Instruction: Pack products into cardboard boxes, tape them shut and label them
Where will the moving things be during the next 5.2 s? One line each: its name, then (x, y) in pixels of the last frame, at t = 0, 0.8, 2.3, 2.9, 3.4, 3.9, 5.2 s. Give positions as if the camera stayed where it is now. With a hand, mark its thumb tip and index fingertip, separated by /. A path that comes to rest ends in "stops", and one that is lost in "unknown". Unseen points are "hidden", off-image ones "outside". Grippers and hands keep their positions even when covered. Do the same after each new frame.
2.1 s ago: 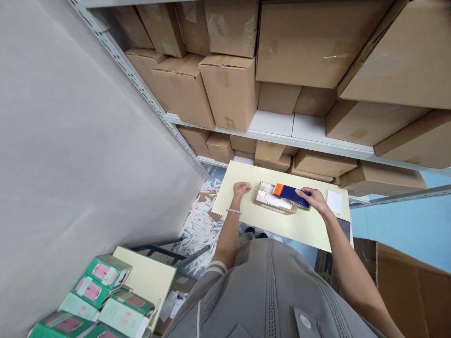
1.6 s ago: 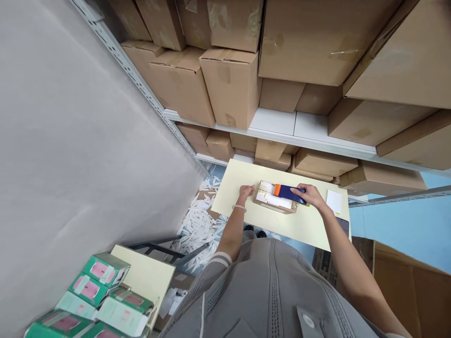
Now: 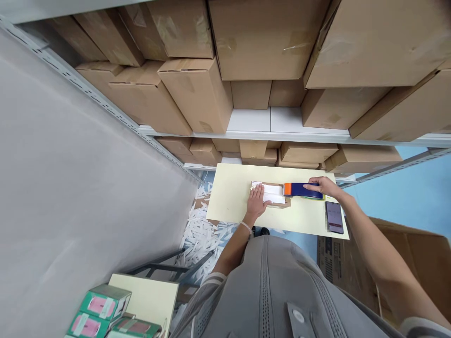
small cardboard box with white labels: (271, 194) (273, 194) (261, 194) (262, 194) (260, 194) (263, 194) (277, 187)
blue and orange tape dispenser: (302, 191) (305, 192) (314, 215) (290, 203) (290, 207) (293, 213) (292, 218)
left hand: (269, 200)/(264, 186) (270, 201)/(264, 187) (283, 212)/(282, 195) (282, 213)/(281, 194) (246, 200)/(240, 190) (248, 183)/(243, 181) (293, 199)/(292, 184)
right hand: (305, 188)/(314, 191) (301, 190)/(308, 190) (314, 210)/(322, 219) (288, 200)/(294, 203) (289, 215)/(295, 209) (294, 209)/(293, 211) (296, 222)/(295, 212)

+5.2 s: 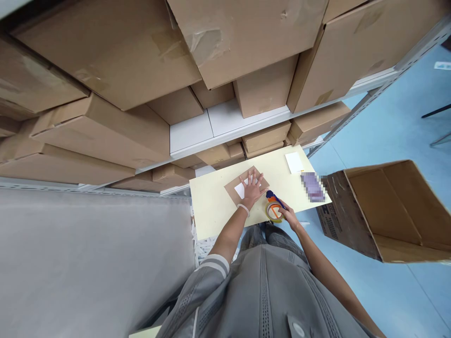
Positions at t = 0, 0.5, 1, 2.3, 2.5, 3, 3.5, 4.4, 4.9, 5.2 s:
blue and orange tape dispenser: (274, 207) (270, 206) hidden (269, 190) (274, 195) (273, 192) (274, 187) (270, 181) (272, 193) (267, 203)
left hand: (268, 189)/(263, 174) (256, 196)/(252, 176) (240, 208)/(241, 185) unknown

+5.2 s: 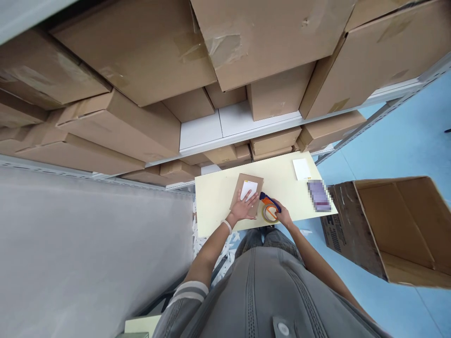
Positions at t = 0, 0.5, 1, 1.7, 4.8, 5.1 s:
blue and orange tape dispenser: (271, 207) (276, 213) (275, 211) (272, 189) (279, 203) (279, 203)
left hand: (257, 218)/(259, 198) (256, 219)/(259, 199) (255, 219)/(259, 200) (255, 219)/(259, 199) (236, 195)/(239, 192) (235, 197)/(240, 194)
right hand: (277, 215)/(271, 197) (282, 220)/(278, 202) (274, 208)/(273, 201) (270, 191)/(263, 188) (257, 191)/(252, 190) unknown

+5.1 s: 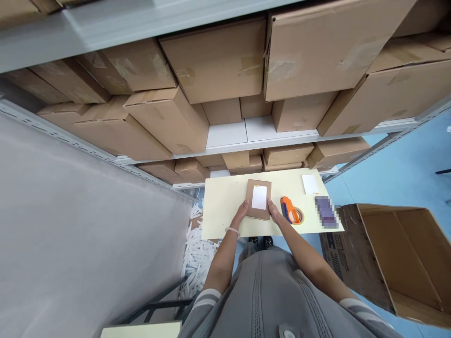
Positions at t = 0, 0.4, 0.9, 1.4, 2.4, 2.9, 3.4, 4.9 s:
left hand: (248, 200)/(251, 199) (249, 192)/(249, 187) (248, 211)/(257, 201) (241, 206)/(234, 194) (244, 213)/(234, 201) (241, 221)/(234, 207) (256, 208)/(252, 192) (304, 195)/(297, 183)

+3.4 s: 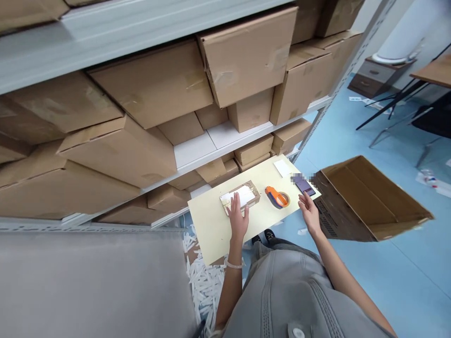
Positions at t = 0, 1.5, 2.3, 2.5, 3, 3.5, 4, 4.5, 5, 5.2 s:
white label sheet: (283, 168) (282, 164) (283, 163) (284, 162) (294, 155) (307, 153) (313, 150) (322, 145) (307, 131) (291, 140)
left hand: (247, 206)/(238, 193) (281, 178)/(272, 170) (282, 178)/(277, 172) (282, 177)/(278, 171) (284, 170)/(278, 163) (295, 160)/(297, 160) (290, 159)/(293, 160) (288, 157)/(287, 152) (302, 145)/(302, 141) (291, 145)/(284, 139)
right hand: (299, 201)/(303, 191) (285, 177)/(278, 168) (291, 172)/(282, 172) (289, 171)/(285, 174) (300, 152)/(298, 156) (314, 146)/(310, 150) (325, 147)/(322, 150) (335, 141)/(331, 144) (311, 136)/(305, 136) (295, 141)/(286, 141)

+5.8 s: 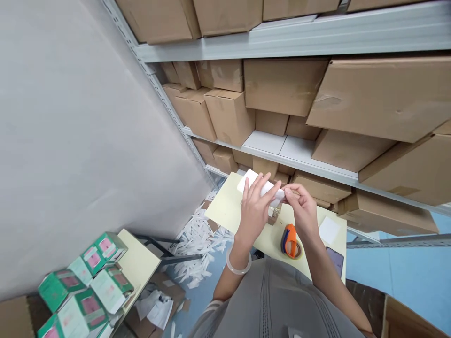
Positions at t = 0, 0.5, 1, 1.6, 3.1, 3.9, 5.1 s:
white label sheet: (259, 186) (251, 175) (251, 190) (247, 200) (193, 194) (186, 195) (181, 201)
left hand: (271, 197)/(283, 183) (259, 195)/(262, 183) (246, 202)/(254, 191) (248, 213)/(258, 203) (185, 202)/(191, 198) (173, 203)/(179, 202) (172, 209)/(179, 203)
right hand: (286, 190)/(283, 190) (265, 184)/(262, 187) (253, 198)/(251, 198) (258, 207)/(256, 205) (189, 200)/(193, 199) (177, 202)/(174, 203) (181, 204)/(180, 204)

